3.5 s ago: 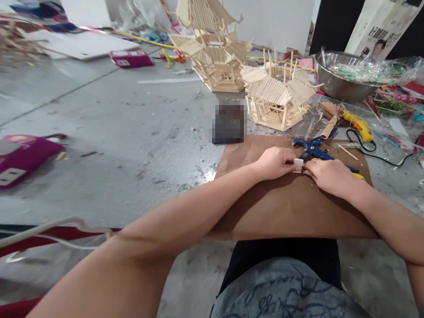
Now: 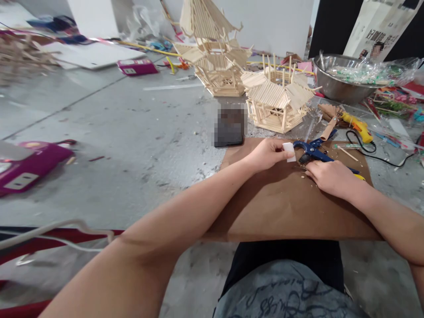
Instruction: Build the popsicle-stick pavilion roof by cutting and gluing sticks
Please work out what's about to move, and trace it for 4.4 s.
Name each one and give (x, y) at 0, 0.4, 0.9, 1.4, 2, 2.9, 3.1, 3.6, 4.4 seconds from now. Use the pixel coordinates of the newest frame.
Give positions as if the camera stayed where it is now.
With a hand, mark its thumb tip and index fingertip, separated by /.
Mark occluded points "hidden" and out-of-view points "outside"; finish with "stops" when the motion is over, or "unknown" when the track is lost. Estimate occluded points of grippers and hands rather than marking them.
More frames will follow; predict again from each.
small white rectangular strip: (290, 152) (294, 148) (304, 163) (304, 160) (297, 145) (305, 153) (302, 147) (305, 149) (300, 140)
yellow utility knife: (331, 172) (324, 153) (322, 158) (320, 158) (344, 137) (326, 153) (325, 156) (324, 161) (329, 156)
left hand: (294, 153)/(291, 157) (300, 152)/(294, 159) (309, 161)/(302, 171) (311, 174)/(307, 172) (303, 154)/(306, 150) (309, 158)/(311, 156) (306, 148)/(301, 148) (305, 150)/(304, 150) (304, 151)/(304, 149)
right hand: (309, 172)/(309, 173) (314, 161)/(315, 155) (312, 163)/(312, 162) (311, 163)/(306, 152) (334, 144)/(332, 135) (314, 153)/(315, 153) (314, 158)/(318, 158) (310, 162)/(314, 162) (310, 157)/(309, 145)

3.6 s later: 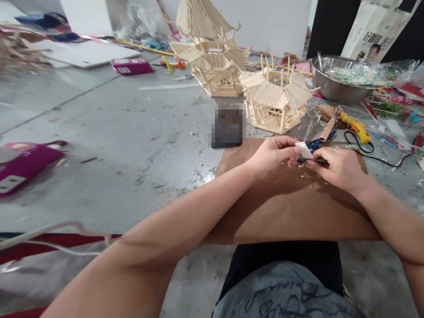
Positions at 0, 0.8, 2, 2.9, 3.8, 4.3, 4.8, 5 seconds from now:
small white rectangular strip: (304, 150) (299, 141) (297, 153) (294, 153) (293, 156) stops
left hand: (304, 151)/(303, 151) (302, 152)/(303, 150) (299, 154)/(298, 159) (297, 150)/(297, 157) (296, 154)/(296, 161) (294, 153)/(293, 159) stops
right hand: (309, 163)/(313, 163) (309, 158)/(308, 146) (312, 165)/(310, 162) (309, 171)/(301, 158) stops

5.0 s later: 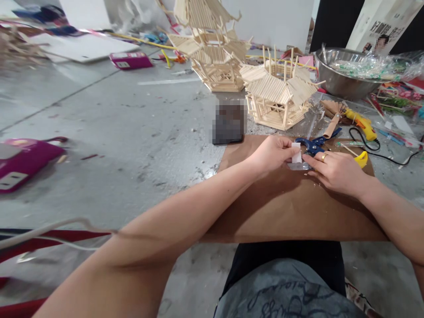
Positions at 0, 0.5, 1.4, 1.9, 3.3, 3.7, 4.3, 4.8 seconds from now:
small white rectangular strip: (296, 153) (296, 152) (296, 151) (299, 152) (315, 152) (304, 145) (300, 136) (315, 156)
yellow utility knife: (329, 163) (329, 163) (331, 162) (332, 160) (331, 158) (333, 147) (335, 151) (335, 153)
left hand: (298, 151)/(296, 157) (299, 150)/(298, 157) (299, 151)/(299, 156) (305, 152)/(304, 156) (311, 157)/(311, 153) (302, 148)/(304, 145) (296, 143)/(300, 129) (314, 161)/(315, 154)
right hand: (310, 171)/(304, 158) (310, 171)/(304, 157) (313, 169)/(306, 155) (314, 167)/(307, 153) (321, 155)/(320, 152) (323, 147)/(331, 146) (328, 148)/(324, 132) (320, 154)/(324, 155)

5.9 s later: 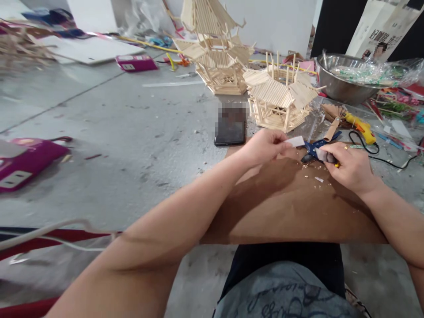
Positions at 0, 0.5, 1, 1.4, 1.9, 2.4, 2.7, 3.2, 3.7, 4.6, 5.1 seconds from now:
small white rectangular strip: (295, 142) (275, 117) (273, 109) (271, 112) (276, 112) (275, 109) (275, 110) (276, 109) (277, 119) (313, 150) (303, 139)
left hand: (292, 148)/(288, 150) (271, 120)/(270, 123) (273, 115)/(268, 113) (269, 113)/(266, 114) (271, 114)/(271, 115) (269, 109)/(268, 114) (269, 109)/(269, 114) (269, 108)/(272, 113) (272, 117)/(273, 122) (313, 140)/(313, 146) (299, 146)/(295, 142)

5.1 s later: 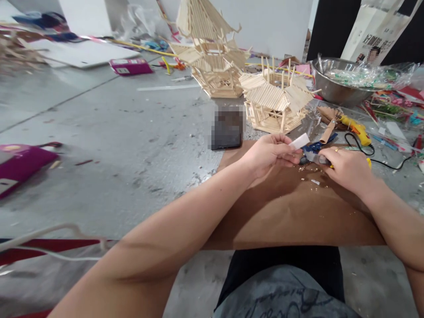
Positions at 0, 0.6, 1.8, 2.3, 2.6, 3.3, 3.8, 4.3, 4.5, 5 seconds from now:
small white rectangular strip: (299, 142) (289, 135) (305, 144) (291, 175) (294, 175) (290, 164) stops
yellow utility knife: (331, 162) (338, 162) (326, 162) (322, 168) (321, 166) (342, 157) (332, 155) (334, 149) (328, 154) (323, 170)
blue-handled cutting pliers: (313, 149) (313, 149) (313, 149) (313, 149) (313, 149) (313, 149) (313, 149) (312, 140) stops
left hand: (295, 149)/(292, 145) (286, 143)/(289, 138) (299, 157)/(309, 149) (284, 172)/(286, 174) (292, 182)/(285, 181) (294, 180)/(287, 168) (293, 177)/(289, 171) (290, 168)/(290, 158) (292, 171)/(291, 156) (288, 173)/(293, 157)
right hand: (323, 162)/(322, 157) (323, 160)/(328, 157) (315, 164)/(315, 156) (312, 171)/(309, 165) (313, 169)/(312, 165) (330, 156)/(332, 153) (324, 153)/(328, 150) (326, 147)/(330, 144) (320, 152)/(322, 147) (306, 172)/(308, 171)

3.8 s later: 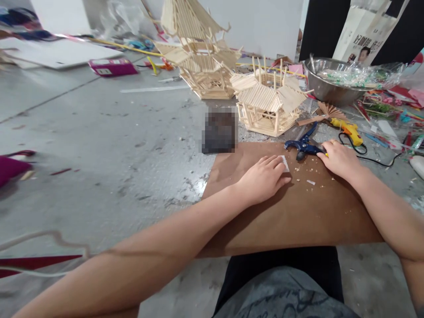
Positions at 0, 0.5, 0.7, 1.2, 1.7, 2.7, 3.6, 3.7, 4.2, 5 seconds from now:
small white rectangular strip: (285, 164) (284, 165) (285, 164) (286, 164) (284, 164) (300, 151) (299, 158) (299, 154) (289, 154) (293, 160)
yellow utility knife: (327, 155) (328, 149) (323, 154) (318, 170) (318, 170) (324, 156) (322, 159) (321, 163) (319, 163) (322, 165)
left hand: (289, 179)/(284, 172) (285, 169)/(284, 159) (288, 172)/(286, 157) (283, 174)/(288, 158) (281, 174)/(286, 159) (293, 144)/(297, 143) (309, 162)/(308, 163) (305, 158)/(301, 160) (294, 155)/(297, 156) (298, 159)/(300, 162)
right hand: (319, 153)/(322, 150) (321, 147)/(324, 144) (314, 153)/(317, 147) (301, 173)/(303, 172) (301, 173)/(304, 170) (308, 158)/(312, 149) (312, 161)/(311, 159) (309, 165)/(310, 165) (304, 172)/(309, 162) (302, 176)/(307, 167)

